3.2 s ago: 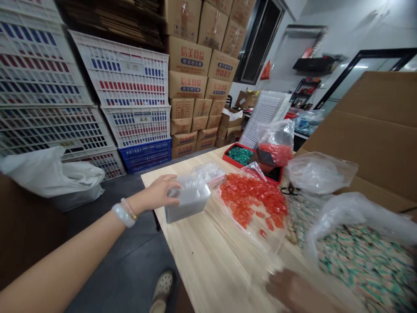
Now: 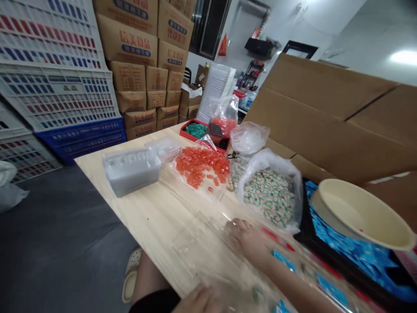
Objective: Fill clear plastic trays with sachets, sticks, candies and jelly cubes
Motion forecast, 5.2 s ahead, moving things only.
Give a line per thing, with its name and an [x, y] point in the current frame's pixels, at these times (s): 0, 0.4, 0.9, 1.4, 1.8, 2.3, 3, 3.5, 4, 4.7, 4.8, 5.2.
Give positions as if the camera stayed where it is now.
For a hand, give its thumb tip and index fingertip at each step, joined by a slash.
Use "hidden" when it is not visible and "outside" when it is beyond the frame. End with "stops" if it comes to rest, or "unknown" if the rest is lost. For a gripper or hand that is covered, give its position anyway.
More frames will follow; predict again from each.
clear plastic tray: [202, 256] [197, 248] stops
clear plastic tray: hidden hidden [134, 163] [133, 163] [135, 163] [154, 213] [158, 208] stops
handful of red jelly cubes: hidden hidden hidden hidden hidden hidden [208, 176] [210, 180] [213, 180] [213, 186] [206, 184] [210, 210]
left hand: [213, 303]/[224, 306] [203, 263]/[216, 257] [132, 174]/[131, 169] [131, 173]/[132, 172] [132, 186]/[138, 185] [171, 208]/[173, 205] [209, 174]/[209, 174] [219, 182]/[215, 181] [219, 179]/[218, 178] [212, 181]/[211, 182] [195, 179]/[196, 179] [212, 208]/[213, 208]
right hand: [235, 235]/[229, 227] [242, 219]/[242, 218] [142, 171]/[143, 171] [143, 169]/[143, 172] [150, 185]/[147, 185] [194, 229]/[193, 217] [223, 182]/[218, 182] [227, 181]/[225, 189] [219, 180]/[219, 179] [225, 188]/[223, 191] [234, 192]/[231, 196] [218, 206]/[218, 212]

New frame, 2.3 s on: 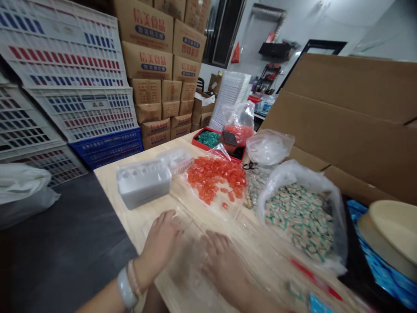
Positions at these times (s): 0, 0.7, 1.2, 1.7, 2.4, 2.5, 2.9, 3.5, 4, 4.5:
handful of red jelly cubes: hidden [221, 190] [224, 195] [227, 195] [227, 205] [219, 202] [224, 235] [213, 251] [201, 245] [205, 244]
left hand: [180, 226]/[182, 223] [222, 188]/[222, 188] [234, 198]/[230, 196] [234, 195]/[233, 193] [226, 199]/[225, 200] [207, 195]/[208, 195] [226, 232]/[228, 233] [217, 248]/[216, 254] [209, 246]/[210, 240] [216, 246]/[213, 241]
right hand: [206, 254]/[204, 238] [239, 199]/[234, 197] [243, 197]/[241, 206] [235, 197]/[235, 195] [242, 209]/[240, 213] [254, 216]/[250, 220] [234, 231]/[234, 239] [218, 253]/[214, 251] [215, 235]/[211, 236] [216, 245]/[213, 244]

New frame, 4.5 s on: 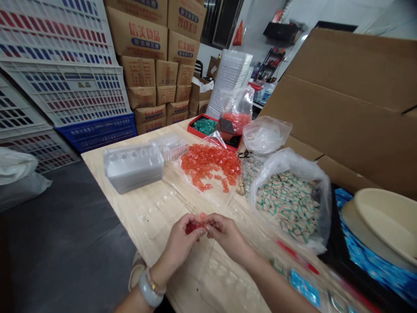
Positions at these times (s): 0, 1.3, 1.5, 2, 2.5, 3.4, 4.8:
handful of red jelly cubes: [194, 227] [212, 227] [204, 244] [179, 241] [190, 247] outside hidden
left hand: [205, 229]/[202, 225] [212, 222]/[214, 227] [205, 240]/[204, 246] [186, 243]/[185, 233] [194, 247]/[195, 240] outside [187, 254]/[190, 241]
right hand: [206, 228]/[203, 227] [221, 226]/[222, 230] [211, 247]/[208, 241] [201, 229]/[196, 233] [199, 243]/[194, 236] outside [201, 241]/[197, 229]

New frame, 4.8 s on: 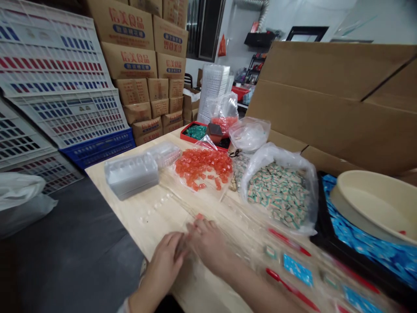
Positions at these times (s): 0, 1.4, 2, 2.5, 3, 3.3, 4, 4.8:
handful of red jelly cubes: hidden [191, 234] hidden hidden [218, 244] [226, 248] [228, 198] [198, 191]
left hand: [183, 245]/[185, 233] [195, 230]/[192, 234] [177, 259]/[184, 243] [191, 245]/[195, 237] [225, 249]/[227, 243] [226, 240]/[225, 234] [234, 187]/[233, 187] [203, 187]/[203, 190]
right hand: [195, 232]/[191, 223] [206, 244]/[203, 230] [186, 248]/[190, 245] [217, 230]/[215, 227] [227, 249]/[223, 234] [230, 247]/[224, 245] [235, 188]/[234, 189] [219, 174]/[218, 175]

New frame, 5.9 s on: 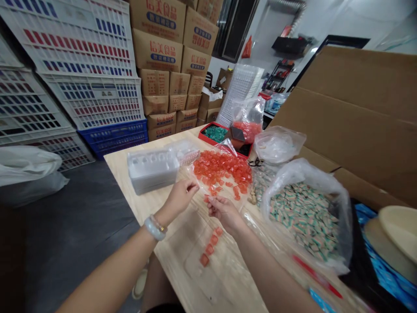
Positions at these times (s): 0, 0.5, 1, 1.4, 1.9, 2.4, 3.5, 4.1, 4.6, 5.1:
clear plastic tray: [179, 213] [176, 217] [171, 214] [171, 213] [173, 209] stops
red jelly cube: [207, 199] [199, 197] [185, 199] [187, 197] [190, 194] stops
handful of red jelly cubes: hidden hidden hidden hidden hidden hidden [235, 184] [229, 190] [209, 192] [151, 185]
left hand: [201, 187]/[203, 191] [193, 217]/[195, 222] [178, 217]/[184, 218] [180, 217]/[184, 219] [196, 203]/[195, 204] [231, 174]/[230, 166] [238, 181]/[237, 179] [231, 186]/[232, 185] [207, 190]/[205, 188] [166, 185]/[163, 184]
right hand: [210, 198]/[209, 203] [199, 194]/[200, 202] [186, 196]/[190, 197] [188, 199]/[186, 196] [207, 215]/[206, 218] [245, 177]/[245, 168] [237, 185]/[236, 182] [236, 183]/[233, 188] [219, 188]/[218, 190] [241, 180]/[241, 186]

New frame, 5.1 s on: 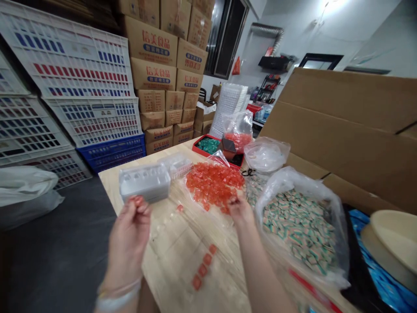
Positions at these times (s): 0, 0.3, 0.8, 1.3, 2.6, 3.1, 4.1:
handful of red jelly cubes: [137, 202] [174, 228] [169, 234] hidden hidden hidden [202, 243]
red jelly cube: hidden hidden [176, 224] hidden [179, 215] stops
left hand: [152, 201]/[150, 200] [176, 226]/[174, 223] [171, 229]/[173, 225] [165, 233]/[172, 233] [180, 238]/[184, 241] [225, 164]/[227, 161] [203, 239]/[207, 238]
right hand: [228, 192]/[229, 198] [201, 219]/[198, 214] [178, 222]/[177, 221] [172, 216]/[173, 220] [187, 211]/[185, 204] [235, 223]/[235, 218] [211, 244]/[207, 242]

